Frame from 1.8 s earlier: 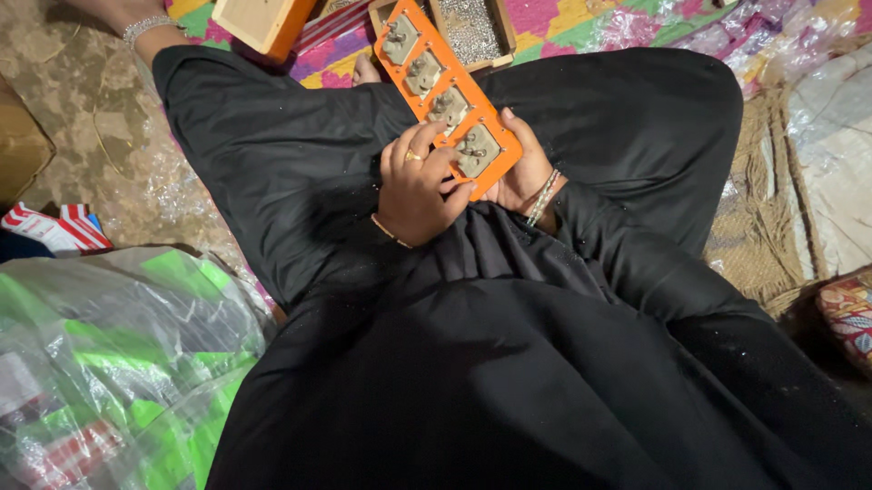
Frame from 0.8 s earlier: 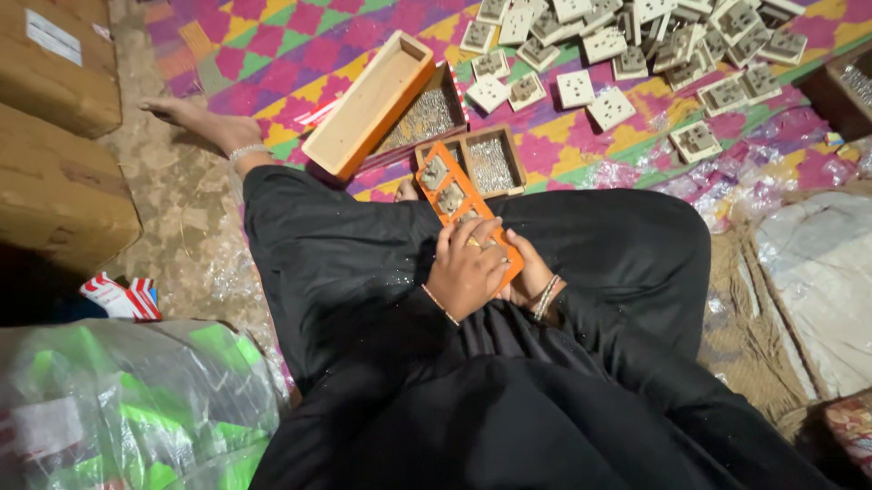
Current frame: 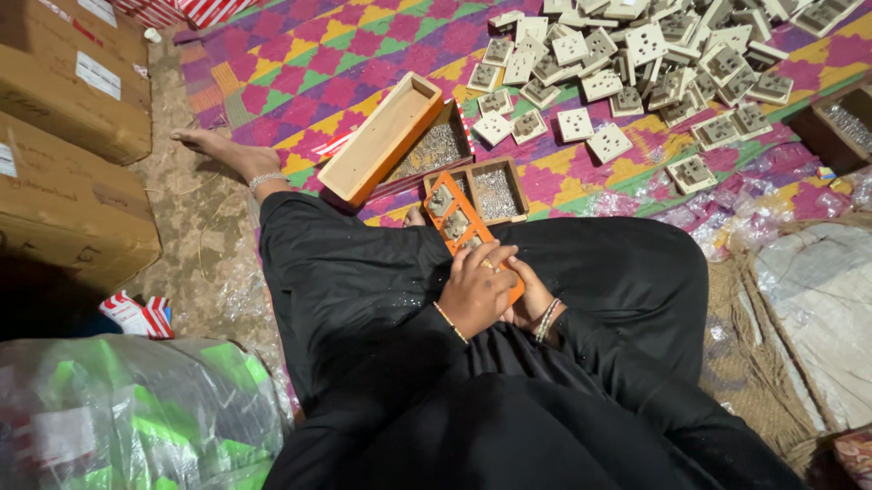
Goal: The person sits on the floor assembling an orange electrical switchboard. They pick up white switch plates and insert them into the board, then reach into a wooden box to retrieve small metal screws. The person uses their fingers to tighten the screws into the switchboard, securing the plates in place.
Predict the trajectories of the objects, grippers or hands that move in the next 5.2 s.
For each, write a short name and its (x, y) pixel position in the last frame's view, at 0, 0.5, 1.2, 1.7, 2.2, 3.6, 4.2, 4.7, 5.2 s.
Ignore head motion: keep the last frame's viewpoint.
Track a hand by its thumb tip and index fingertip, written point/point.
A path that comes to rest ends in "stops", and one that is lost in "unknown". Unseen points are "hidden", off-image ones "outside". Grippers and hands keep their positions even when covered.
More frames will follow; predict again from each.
orange switchboard panel with white switch plates: (473, 237) (468, 237) (470, 237) (467, 246) (430, 282) (376, 143) (376, 143) (380, 146) (387, 83)
long wooden switchboard box with orange sides: (381, 139) (381, 139) (381, 139) (381, 139) (381, 139) (381, 139) (403, 143) (406, 150) (413, 86)
left hand: (506, 287)/(510, 283) (504, 288)/(504, 280) (508, 287)/(507, 281) (494, 295)/(491, 274) (416, 327)/(431, 249) (386, 175)/(353, 133) (387, 182)/(351, 138) (377, 202)/(345, 146) (396, 136)/(349, 92)
right hand: (512, 256)/(479, 264) (512, 257)/(480, 262) (512, 255)/(482, 261) (501, 271)/(476, 270) (494, 325)/(475, 265) (496, 249)/(497, 234) stops

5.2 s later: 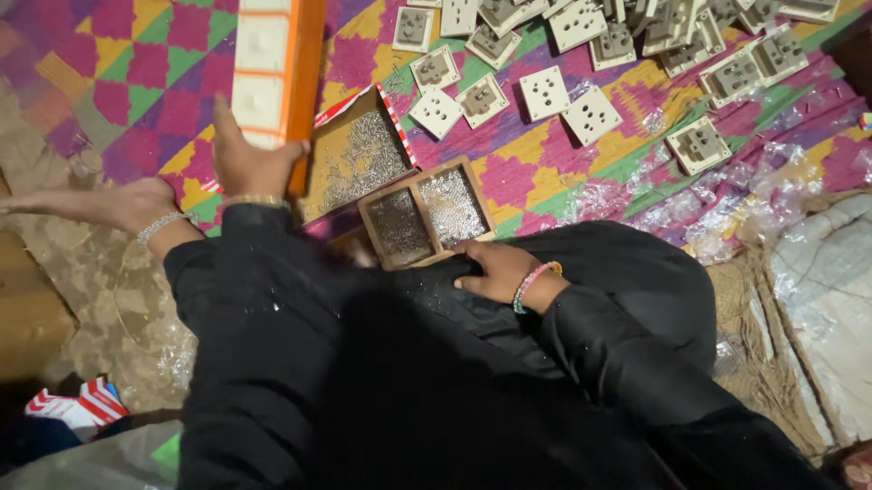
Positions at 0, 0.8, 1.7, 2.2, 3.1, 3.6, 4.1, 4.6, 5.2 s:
orange switchboard panel with white switch plates: (266, 68) (238, 38) (245, 50) stops
long wooden switchboard box with orange sides: (304, 71) (273, 46) (285, 40) stops
red and white striped cardboard box of screws: (347, 161) (347, 161) (320, 163) (313, 153) (298, 139) stops
two-compartment wooden screw tray: (425, 215) (425, 215) (425, 215) (425, 215) (429, 219) (436, 151) (453, 126) stops
left hand: (303, 144)/(214, 96) (270, 87)/(193, 27) (321, 214)/(327, 204) (320, 196)/(318, 199) (46, 184)/(36, 199) (21, 209)/(17, 209) (19, 216)/(19, 201) (137, 218)/(112, 198) (268, 364)/(233, 343)
right hand: (459, 285)/(455, 246) (463, 278)/(453, 242) (455, 289)/(448, 253) (458, 288)/(452, 254) (456, 292)/(450, 257) (457, 295)/(452, 260) (452, 297)/(446, 261) (443, 293)/(439, 252) (449, 297)/(437, 251)

